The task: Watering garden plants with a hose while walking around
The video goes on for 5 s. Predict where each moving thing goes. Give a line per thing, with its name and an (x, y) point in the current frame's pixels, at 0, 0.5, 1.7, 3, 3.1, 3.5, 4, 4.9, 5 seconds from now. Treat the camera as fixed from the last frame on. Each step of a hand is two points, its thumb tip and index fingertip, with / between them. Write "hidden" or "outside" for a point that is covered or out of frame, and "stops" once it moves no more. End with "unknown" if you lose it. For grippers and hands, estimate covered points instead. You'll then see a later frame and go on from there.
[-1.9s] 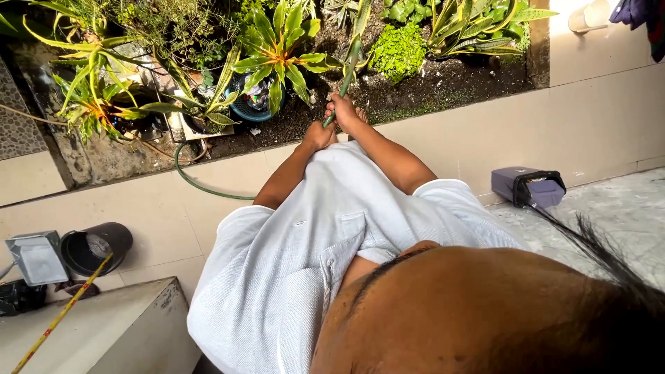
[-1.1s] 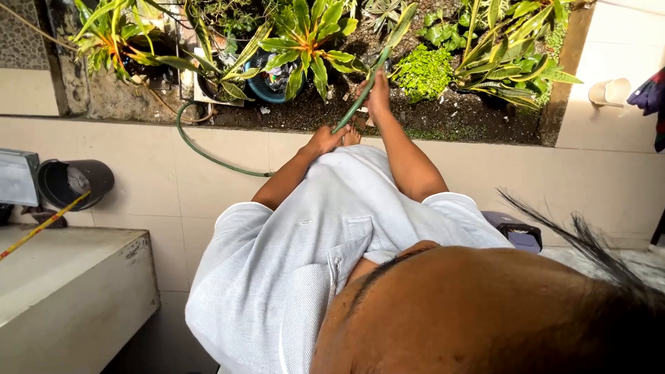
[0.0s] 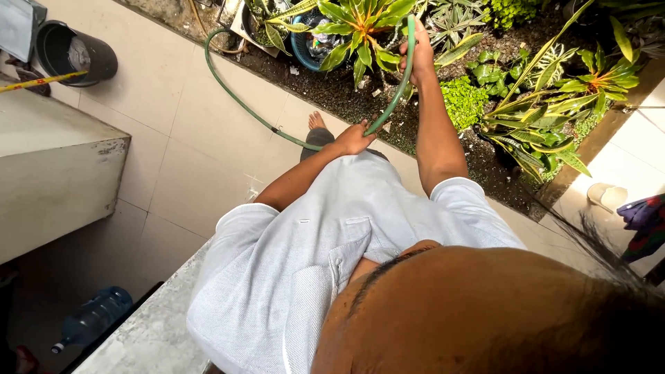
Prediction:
green garden hose: (380, 122) (358, 130) (319, 123) (301, 119) (302, 119) (302, 119) (301, 122) (356, 129) (367, 130)
left hand: (376, 135)/(372, 137) (349, 144)/(343, 141) (308, 136)/(292, 134) (292, 133)/(278, 132) (292, 133)/(278, 131) (293, 134)/(279, 131) (294, 135)/(279, 132) (344, 143)/(338, 139) (357, 144)/(351, 142)
right hand: (420, 28)/(415, 16) (398, 62)/(388, 65) (345, 67)/(350, 56) (325, 50)/(332, 31) (325, 49)/(333, 30) (328, 46)/(334, 35) (327, 44)/(336, 30) (396, 56)/(408, 50) (412, 59)/(420, 52)

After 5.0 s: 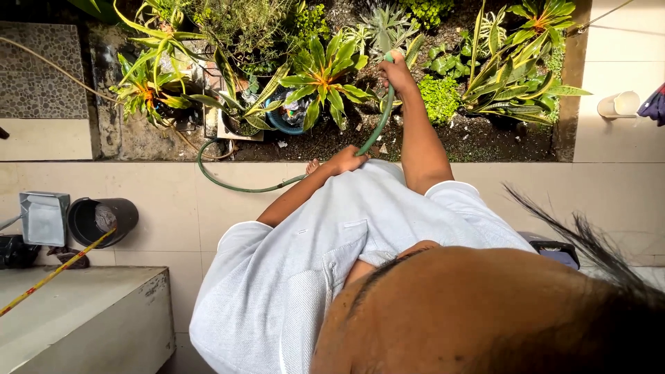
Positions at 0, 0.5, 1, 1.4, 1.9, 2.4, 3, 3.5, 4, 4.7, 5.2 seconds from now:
green garden hose: (372, 140) (402, 138) (403, 144) (403, 144) (403, 138) (395, 136) stops
left hand: (370, 156)/(363, 158) (396, 155)/(388, 159) (395, 161)/(387, 170) (396, 163)/(388, 171) (395, 156)/(388, 161) (392, 151)/(387, 157) (387, 151)/(386, 157) (389, 151)/(385, 156) (389, 151)/(387, 155) (386, 152)/(382, 160) (385, 153)/(383, 161)
right hand: (380, 64)/(382, 57) (411, 65)/(413, 55) (409, 72)/(413, 62) (396, 70)/(395, 61) (397, 57)/(396, 44) (385, 51)/(387, 34) (385, 48)/(386, 33) (386, 47)/(388, 32) (378, 51)/(379, 33) (366, 55)/(366, 37) (361, 59)/(361, 38)

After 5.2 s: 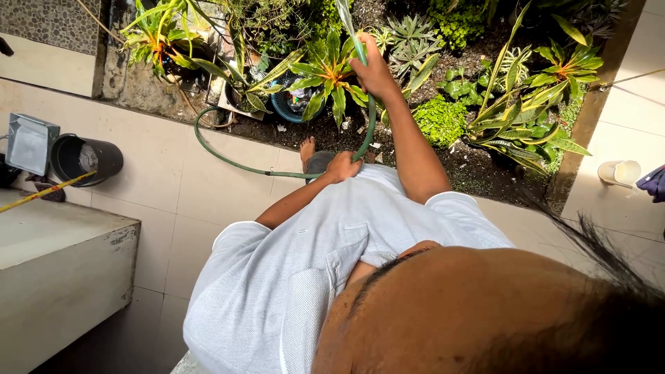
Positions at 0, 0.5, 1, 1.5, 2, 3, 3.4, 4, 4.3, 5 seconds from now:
green garden hose: (367, 142) (365, 137) (360, 136) (359, 138) (358, 141) (340, 141) (294, 133) (198, 131) (187, 144) (90, 142)
left hand: (361, 160)/(357, 168) (360, 157)/(357, 164) (358, 154)/(358, 159) (356, 157)/(358, 163) (357, 158)/(355, 166) (342, 160)/(343, 164) (301, 149)/(305, 152) (202, 147)/(193, 164) (198, 159)/(199, 170) (94, 164)/(93, 174)
right hand: (350, 59)/(355, 37) (344, 55)/(346, 37) (331, 54)/(332, 36) (328, 58)/(329, 39) (320, 65)/(320, 44) (296, 69)/(294, 49) (246, 54)/(246, 35) (152, 44)/(162, 24) (136, 59)/(143, 42) (63, 60)/(79, 52)

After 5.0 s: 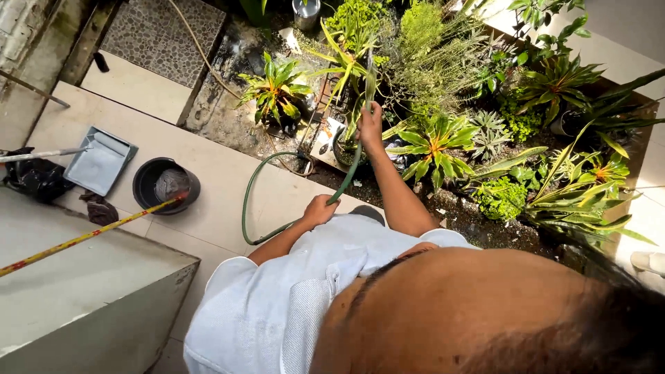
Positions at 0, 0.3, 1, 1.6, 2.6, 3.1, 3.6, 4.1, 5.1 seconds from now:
green garden hose: (346, 181) (325, 178) (294, 131) (266, 97) (232, 72) (209, 53) (212, 37) (234, 40) (274, 40)
left hand: (338, 202)/(331, 212) (319, 200)/(313, 209) (286, 150)/(280, 159) (251, 106)/(246, 115) (225, 86)/(220, 95) (261, 20)/(259, 33) outside/(282, 5) (298, 11)/(294, 17) (340, 4)/(335, 18)
right hand: (365, 107)/(368, 102) (334, 106)/(343, 98) (319, 72)/(330, 72) (295, 46)/(304, 49) (252, 30)/(272, 29) (311, 178)/(317, 187) (289, 199)/(302, 214) (308, 190)/(322, 204) (328, 198)/(337, 211)

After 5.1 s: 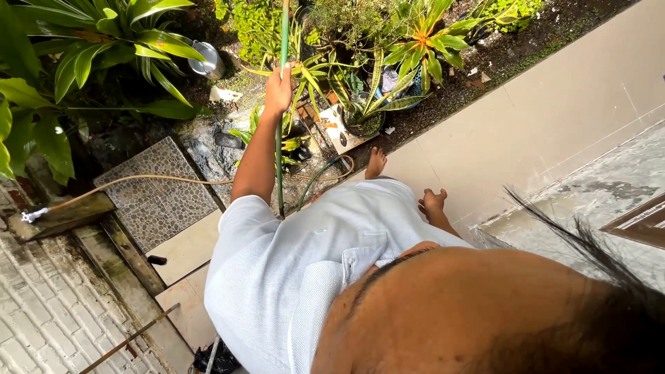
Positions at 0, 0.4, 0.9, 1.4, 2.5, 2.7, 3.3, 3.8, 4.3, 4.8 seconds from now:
green garden hose: (279, 149) (278, 144) (279, 148) (279, 147) (285, 145) (284, 142) (277, 90) (244, 107) (235, 115) (235, 112)
left hand: (289, 64)/(294, 76) (290, 60)/(295, 71) (292, 60)/(296, 74) (293, 58)/(297, 71) (295, 60)/(299, 73) (294, 62)/(298, 73) (283, 82)/(290, 93) (247, 100)/(256, 112) (238, 108)/(245, 108) (239, 106)/(247, 112)
right hand: (428, 191)/(443, 190) (426, 198)/(442, 197) (423, 195)/(433, 194) (421, 197)/(430, 197) (420, 186)/(428, 186) (417, 188)/(426, 187) (423, 182)/(433, 183) (396, 207)/(404, 206) (380, 229)/(386, 228) (384, 232)/(389, 232)

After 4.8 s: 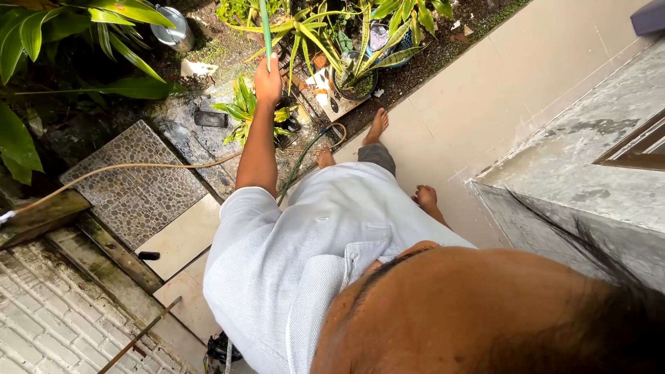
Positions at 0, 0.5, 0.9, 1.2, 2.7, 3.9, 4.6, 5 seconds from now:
green garden hose: (269, 62) (268, 63) (269, 65) (270, 64) (272, 63) (327, 102) (335, 105) (338, 108)
left hand: (275, 54)/(281, 62) (273, 56)/(279, 65) (275, 58)/(281, 68) (275, 56)/(281, 70) (277, 57)/(283, 69) (331, 102)/(328, 119) (339, 109)/(335, 126) (342, 112)/(337, 127)
right hand: (418, 185)/(422, 185) (418, 172)/(422, 170) (416, 178)/(420, 177) (415, 181)/(419, 180) (412, 180)/(416, 179) (412, 181)/(420, 183) stops

